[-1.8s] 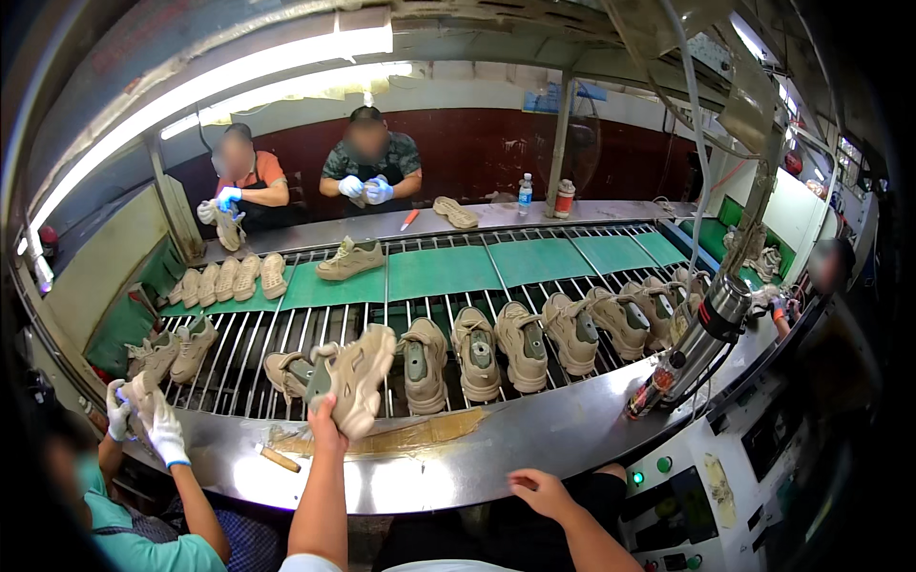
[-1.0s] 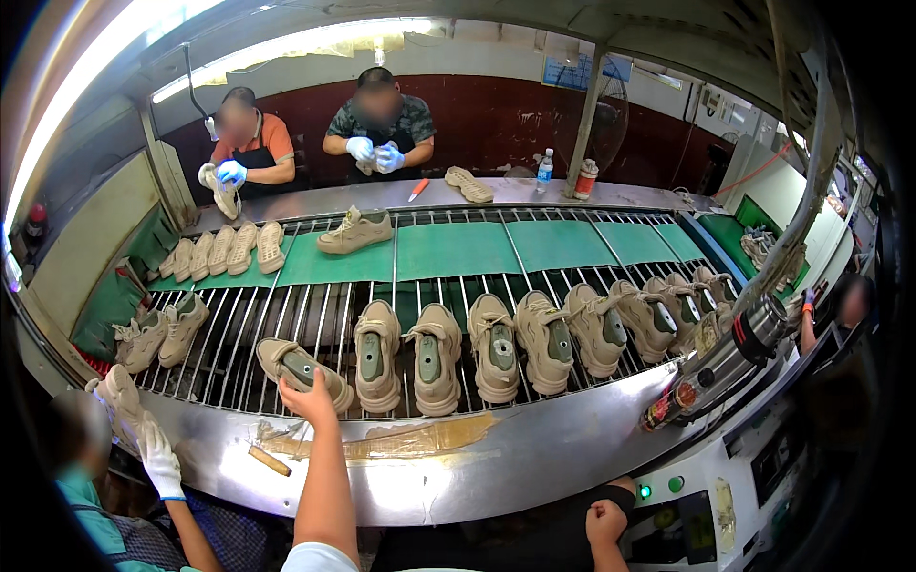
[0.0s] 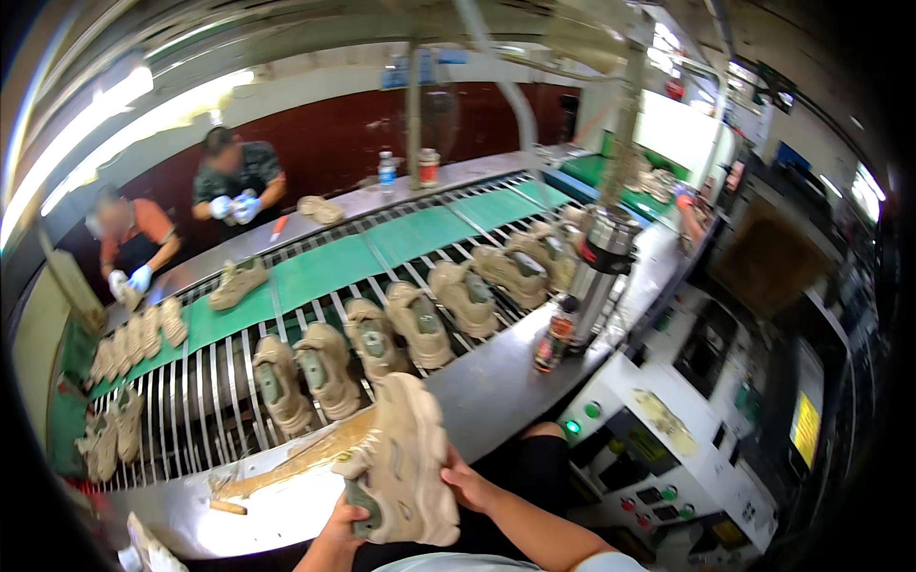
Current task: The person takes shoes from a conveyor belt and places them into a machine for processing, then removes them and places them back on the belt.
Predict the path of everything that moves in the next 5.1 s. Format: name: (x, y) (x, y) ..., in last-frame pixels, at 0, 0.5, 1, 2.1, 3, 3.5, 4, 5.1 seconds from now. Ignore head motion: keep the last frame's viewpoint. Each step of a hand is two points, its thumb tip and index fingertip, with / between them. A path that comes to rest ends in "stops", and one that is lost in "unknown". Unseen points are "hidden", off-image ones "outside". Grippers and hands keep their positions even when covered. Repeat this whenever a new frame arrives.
beige sneaker on green last: (401, 460) (672, 419) (727, 327) (711, 336) hidden hidden hidden hidden
beige sneaker on green last: hidden hidden hidden (794, 420) (794, 461) (599, 440) (275, 497) (276, 460)
beige sneaker on green last: hidden hidden hidden hidden hidden (196, 425) (196, 425) (224, 404)
left hand: (368, 515)/(376, 467) (476, 453)/(484, 456) (432, 458)/(427, 451) (560, 408)/(572, 412) (439, 461)/(441, 465) (471, 525)/(464, 464) (308, 531)/(266, 519) (226, 425)/(215, 408)
right hand: (436, 469)/(427, 445) (683, 433)/(682, 419) (729, 311)/(754, 300) (770, 458)/(787, 447) (774, 467)/(789, 467) (571, 506)/(574, 461) (403, 530)/(389, 511) (515, 492)/(515, 490)

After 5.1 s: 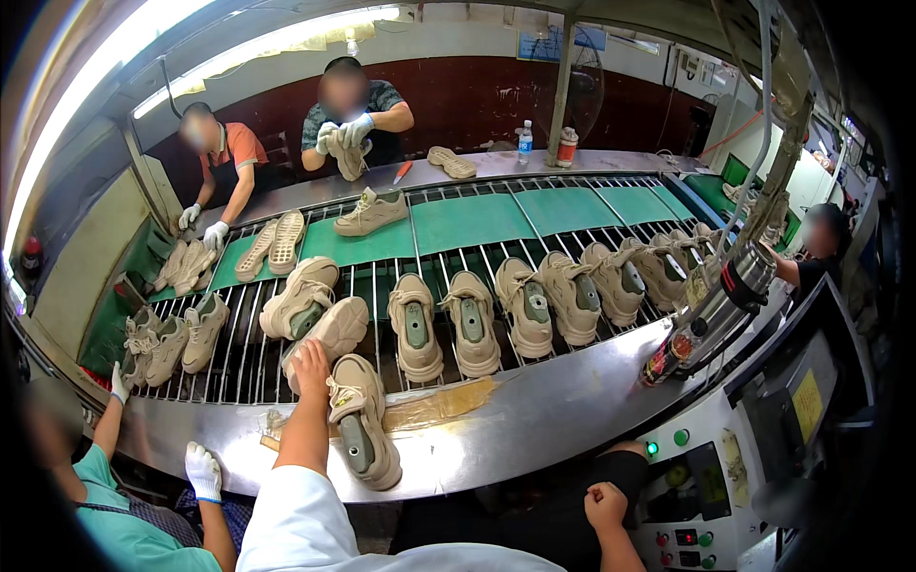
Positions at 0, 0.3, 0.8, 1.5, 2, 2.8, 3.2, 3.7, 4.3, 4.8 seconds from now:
beige sneaker on green last: hidden hidden hidden hidden hidden hidden hidden hidden (789, 397) (813, 395)
beige sneaker on green last: (364, 420) (364, 420) (364, 420) (364, 420) (364, 420) (364, 420) (364, 420) (364, 420) (369, 418) (392, 357)
beige sneaker on green last: (329, 337) (323, 347) (261, 483) (760, 505) hidden (814, 495) hidden hidden hidden hidden
left hand: (316, 357)/(310, 338) (312, 355)/(297, 330) (238, 509)/(251, 478) (612, 488)/(606, 493) (567, 414)/(558, 423) (586, 427)/(577, 434) (672, 558)/(666, 556) (624, 479)/(630, 473) (404, 464)/(353, 447) (395, 370)/(368, 355)
right hand: (592, 494)/(593, 492) (586, 494)/(587, 493) (581, 494)/(581, 490) (755, 531)/(748, 493) unknown

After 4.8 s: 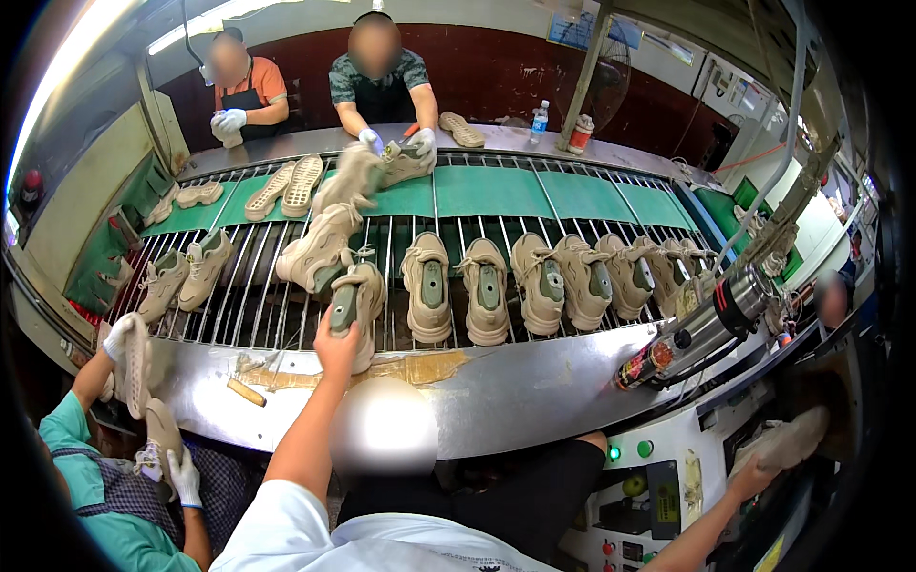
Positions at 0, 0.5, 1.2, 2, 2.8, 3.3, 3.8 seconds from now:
beige sneaker on green last: (780, 443) (702, 492) (297, 375) (302, 361) stops
beige sneaker on green last: (355, 312) (380, 287) stops
beige sneaker on green last: (319, 249) (319, 249) (319, 249) (331, 237) (349, 215) (512, 402) (694, 502)
left hand: (354, 325)/(331, 306) (396, 355)/(366, 332) (299, 415)/(273, 393) (331, 263)/(326, 266) (328, 197)/(326, 200) (390, 342)/(392, 362) (548, 397)/(534, 415)
right hand: (760, 457)/(781, 460) (659, 501)/(668, 484) (396, 456)/(382, 436) (547, 457)/(547, 458) (548, 459)/(549, 460) (469, 489)/(542, 408) (676, 520)/(717, 510)

